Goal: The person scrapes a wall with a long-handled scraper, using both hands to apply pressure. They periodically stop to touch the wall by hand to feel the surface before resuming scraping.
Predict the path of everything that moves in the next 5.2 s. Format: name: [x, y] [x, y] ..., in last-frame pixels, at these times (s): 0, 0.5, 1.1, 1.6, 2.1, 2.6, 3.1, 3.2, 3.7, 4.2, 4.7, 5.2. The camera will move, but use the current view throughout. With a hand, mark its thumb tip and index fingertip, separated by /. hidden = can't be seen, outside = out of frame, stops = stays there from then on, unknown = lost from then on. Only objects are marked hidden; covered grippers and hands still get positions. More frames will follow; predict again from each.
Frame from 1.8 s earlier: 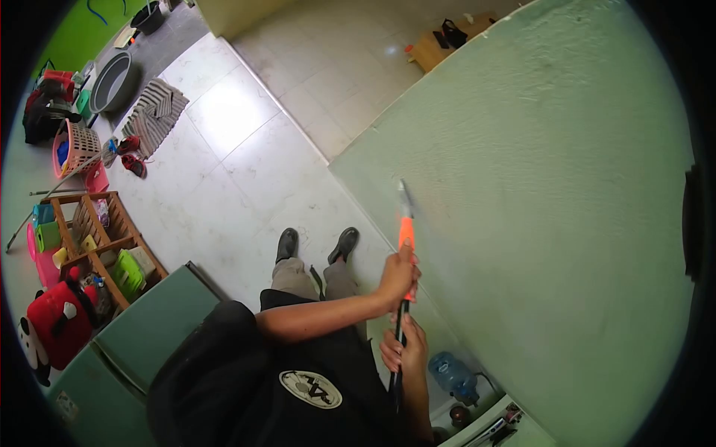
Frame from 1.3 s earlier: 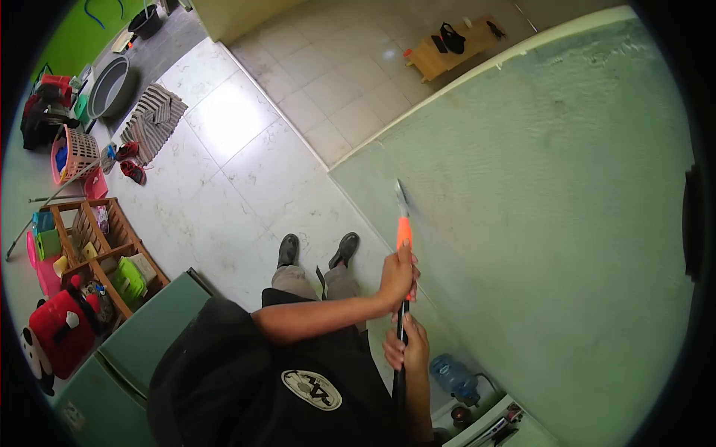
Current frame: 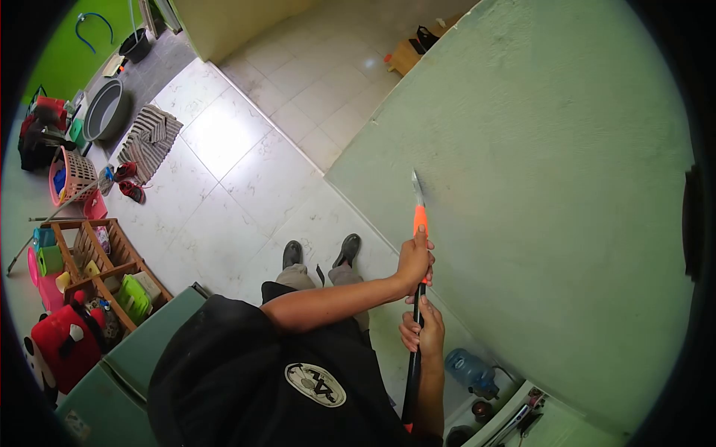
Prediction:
long-handled scraper with orange and black handle: [421, 286] [417, 279] [398, 269] [391, 264] [392, 266] [391, 262] [392, 261] [388, 257] [391, 254] [400, 258] [391, 262] [372, 262]
left hand: [421, 223]/[429, 247] [413, 222]/[423, 248] [395, 219]/[403, 243] [387, 216]/[395, 239] [390, 219]/[397, 242] [388, 218]/[395, 241] [386, 217]/[394, 240] [383, 214]/[390, 235] [384, 208]/[394, 232] [390, 208]/[401, 234] [391, 210]/[397, 235] [375, 210]/[380, 231]
right hand: [427, 296]/[408, 302] [422, 288]/[406, 297] [399, 278]/[388, 286] [393, 269]/[382, 278] [396, 271]/[383, 282] [395, 271]/[384, 279] [394, 268]/[384, 276] [392, 261]/[384, 270] [395, 260]/[386, 268] [402, 265]/[393, 275] [393, 272]/[383, 282] [368, 271]/[361, 278]

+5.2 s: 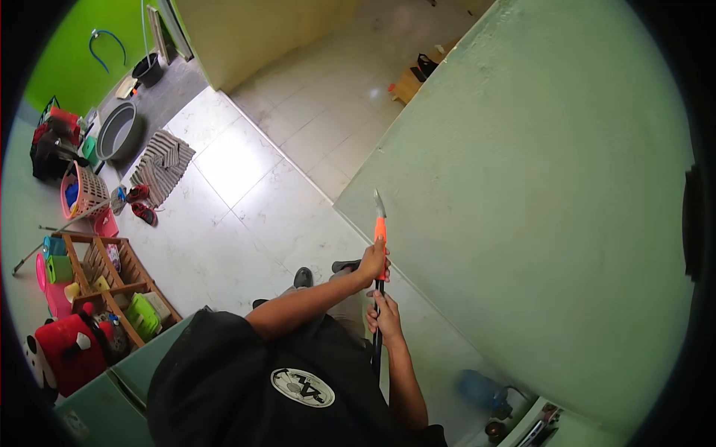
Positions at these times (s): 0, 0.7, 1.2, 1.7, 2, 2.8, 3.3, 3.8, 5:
long-handled scraper with orange and black handle: [379, 283] [378, 370] [368, 385] [376, 381] [375, 375] [379, 375] [369, 371] outside [504, 332]
left hand: [381, 235]/[386, 254] [411, 219]/[394, 190] [428, 239]/[410, 206] [389, 296]/[398, 281] [360, 344]/[365, 338] [387, 362]/[390, 355] [375, 358]/[381, 348] [361, 381]/[377, 370] [326, 365]/[316, 359]
right hand: [375, 291]/[368, 298] [367, 371]/[366, 379] [358, 388]/[357, 396] [368, 383]/[364, 388] [371, 380]/[364, 381] [377, 382]/[365, 382] [363, 376]/[358, 375] outside [568, 350]/[562, 307]

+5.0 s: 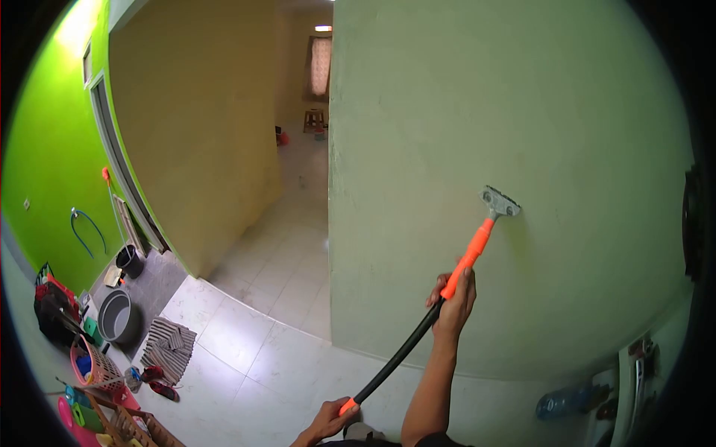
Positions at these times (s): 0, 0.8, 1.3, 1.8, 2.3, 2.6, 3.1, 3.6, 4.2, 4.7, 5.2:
long-handled scraper with orange and black handle: [442, 301] [406, 288] [396, 302] [408, 292] [403, 295] [404, 297] [414, 281] [405, 292] [420, 276] [388, 274] [391, 267]
left hand: [358, 407]/[352, 412] [335, 377]/[327, 393] [322, 386]/[317, 401] [328, 381]/[318, 396] [326, 380]/[317, 396] [330, 384]/[321, 399] [334, 373]/[323, 391] [333, 382]/[323, 398] [337, 370]/[326, 387] [324, 368]/[325, 388] [329, 369]/[326, 393]
right hand: [473, 269]/[455, 258] [443, 233]/[426, 242] [433, 247]/[414, 256] [445, 235]/[426, 248] [441, 237]/[423, 250] [440, 235]/[424, 249] [450, 224]/[432, 238] [437, 237]/[422, 251] [455, 218]/[435, 232] [426, 214]/[402, 216] [419, 201]/[400, 205]

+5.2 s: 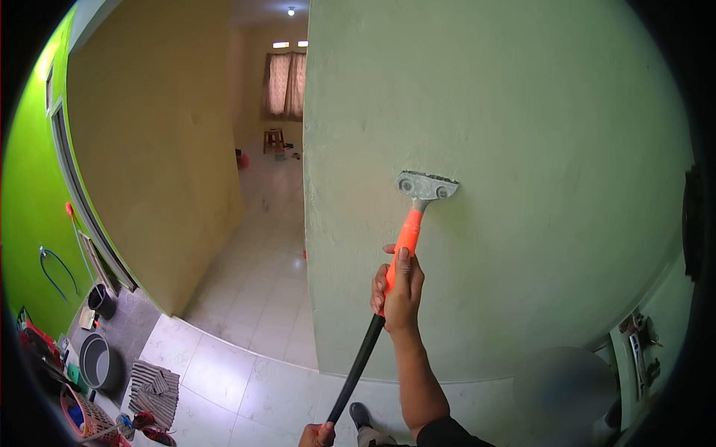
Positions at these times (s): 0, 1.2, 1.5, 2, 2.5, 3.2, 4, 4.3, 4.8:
long-handled scraper with orange and black handle: [379, 316] [362, 310] [367, 350] [375, 351] [384, 338] [404, 335] [404, 339] [400, 340] [392, 327]
left hand: [327, 419]/[329, 441] [327, 417]/[324, 440] [317, 432]/outside [316, 437]/outside [318, 420]/[308, 439] [325, 426]/[313, 444] [334, 428]/outside [336, 429]/outside [330, 420]/[321, 442]
right hand: [408, 249]/[385, 252] [384, 244]/[364, 253] [399, 301]/[376, 308] [411, 293]/[386, 303] [427, 279]/[401, 287] [451, 271]/[423, 283] [446, 276]/[421, 288] [435, 279]/[413, 293] [428, 262]/[405, 277]

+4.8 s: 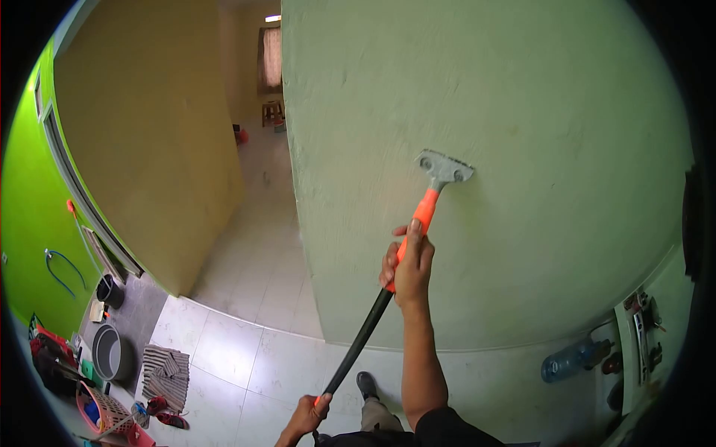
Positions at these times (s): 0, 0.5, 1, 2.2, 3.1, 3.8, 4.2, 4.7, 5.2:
long-handled scraper with orange and black handle: [386, 293] [373, 304] [379, 284] [386, 282] [369, 363] [360, 348] [369, 369] stops
left hand: [327, 393]/[319, 416] [326, 405]/[321, 430] [328, 395]/[323, 420] [343, 394]/[340, 417] [303, 431]/outside [305, 418]/[297, 436] [302, 428]/[291, 444] [297, 425]/[289, 440] [293, 420]/[280, 435]
right hand: [421, 221]/[397, 238] [399, 227]/[379, 246] [401, 207]/[387, 228] [401, 206]/[392, 228] [386, 326]/[383, 331] [368, 313]/[369, 315] [392, 335]/[385, 338] stops

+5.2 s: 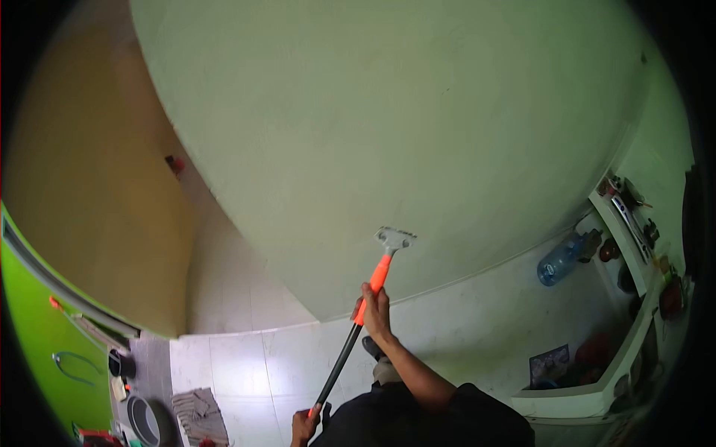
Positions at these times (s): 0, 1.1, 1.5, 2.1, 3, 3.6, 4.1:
long-handled scraper with orange and black handle: [357, 325] [363, 275] [449, 210] [454, 268] [400, 257] [410, 247] [425, 242]
left hand: [317, 404]/[313, 423] [348, 384]/[358, 402] [405, 337]/[403, 337] [416, 258]/[417, 272] [362, 227]/[377, 229] [367, 221]/[383, 225] [384, 219]/[402, 225]
right hand: [366, 284]/[363, 290] [360, 277]/[356, 272] [450, 214]/[447, 207] [458, 276]/[454, 268] [429, 285]/[423, 282] [430, 258]/[420, 259] [442, 253]/[436, 254]

